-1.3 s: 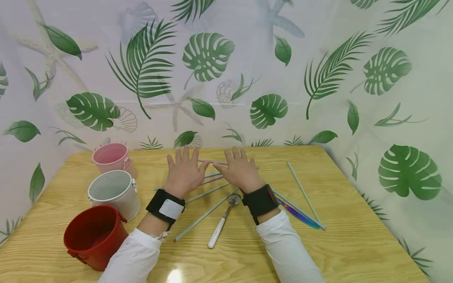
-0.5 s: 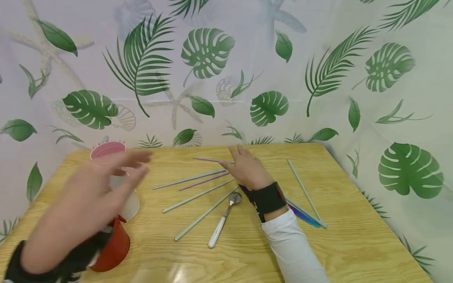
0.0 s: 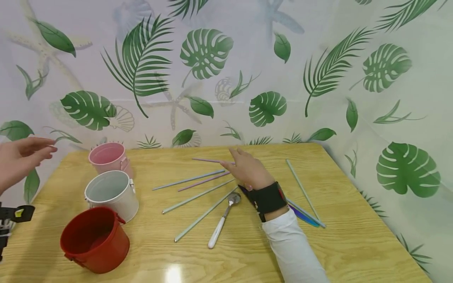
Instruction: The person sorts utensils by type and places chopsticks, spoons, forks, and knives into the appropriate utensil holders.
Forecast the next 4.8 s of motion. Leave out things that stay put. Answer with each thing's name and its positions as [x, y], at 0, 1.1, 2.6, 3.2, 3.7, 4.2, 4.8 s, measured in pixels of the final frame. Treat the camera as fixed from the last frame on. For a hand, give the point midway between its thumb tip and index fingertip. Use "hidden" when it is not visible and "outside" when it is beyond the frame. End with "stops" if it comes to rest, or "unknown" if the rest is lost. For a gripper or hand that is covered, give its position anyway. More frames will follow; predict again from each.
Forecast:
pink metal bucket: [110, 160] [109, 159] [121, 161] stops
right hand: [233, 154] [234, 157] [250, 173] [264, 184] [269, 193] [270, 200] [269, 201]

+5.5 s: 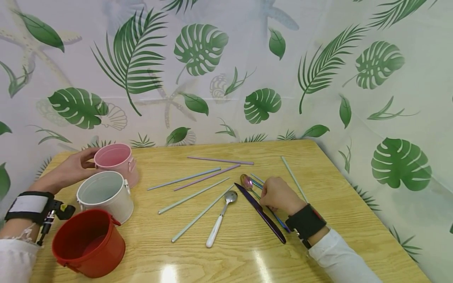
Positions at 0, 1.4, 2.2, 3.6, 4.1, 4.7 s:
iridescent metal spoon: [262, 201] [258, 186] [229, 151] [137, 109] [124, 117] [119, 134]
right hand: [266, 197] [264, 185] [238, 158] [153, 119] [139, 125] [134, 138]

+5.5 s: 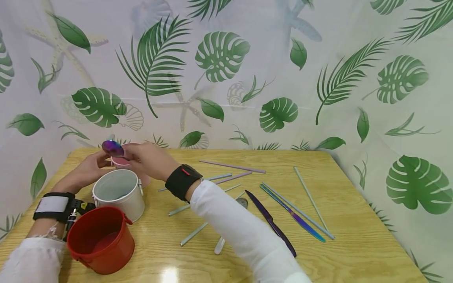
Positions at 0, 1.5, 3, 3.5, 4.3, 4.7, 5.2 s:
iridescent metal spoon: [120, 155] [113, 156] stops
white-handled spoon: [222, 242] [222, 242] [222, 242] [222, 242] [235, 227] stops
right hand: [143, 159] [144, 156] [210, 176] [223, 201] [233, 219] stops

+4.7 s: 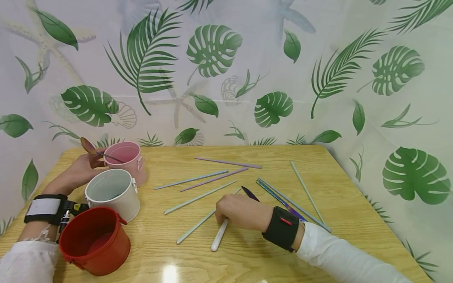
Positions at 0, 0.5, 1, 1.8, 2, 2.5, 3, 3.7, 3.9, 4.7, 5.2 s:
white-handled spoon: [225, 224] [224, 224] [221, 223] [215, 217] [213, 214] [203, 202] [193, 180] [173, 159] [161, 155] [140, 140] [135, 138]
right hand: [230, 217] [230, 215] [227, 216] [224, 210] [222, 206] [214, 197] [205, 179] [183, 157] [173, 151] [154, 139] [149, 137]

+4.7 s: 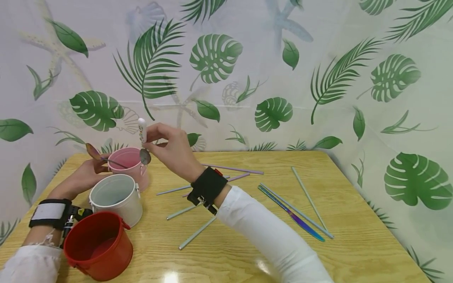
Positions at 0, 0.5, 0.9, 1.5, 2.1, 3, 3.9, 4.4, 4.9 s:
white-handled spoon: [144, 142] [140, 141] [130, 150] [122, 158] stops
right hand: [157, 141] [152, 140] [144, 151] [138, 161] [137, 158] [154, 151] [165, 156] [195, 162] [223, 160]

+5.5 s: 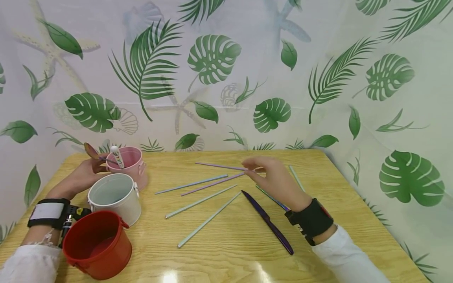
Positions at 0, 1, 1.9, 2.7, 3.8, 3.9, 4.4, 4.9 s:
dark purple knife: [268, 221] [268, 221] [266, 222] [266, 222] [267, 222] [267, 223] [269, 220] [263, 205]
right hand: [249, 167] [265, 193] [267, 215] [270, 219] [273, 220] [274, 220] [275, 220] [269, 206]

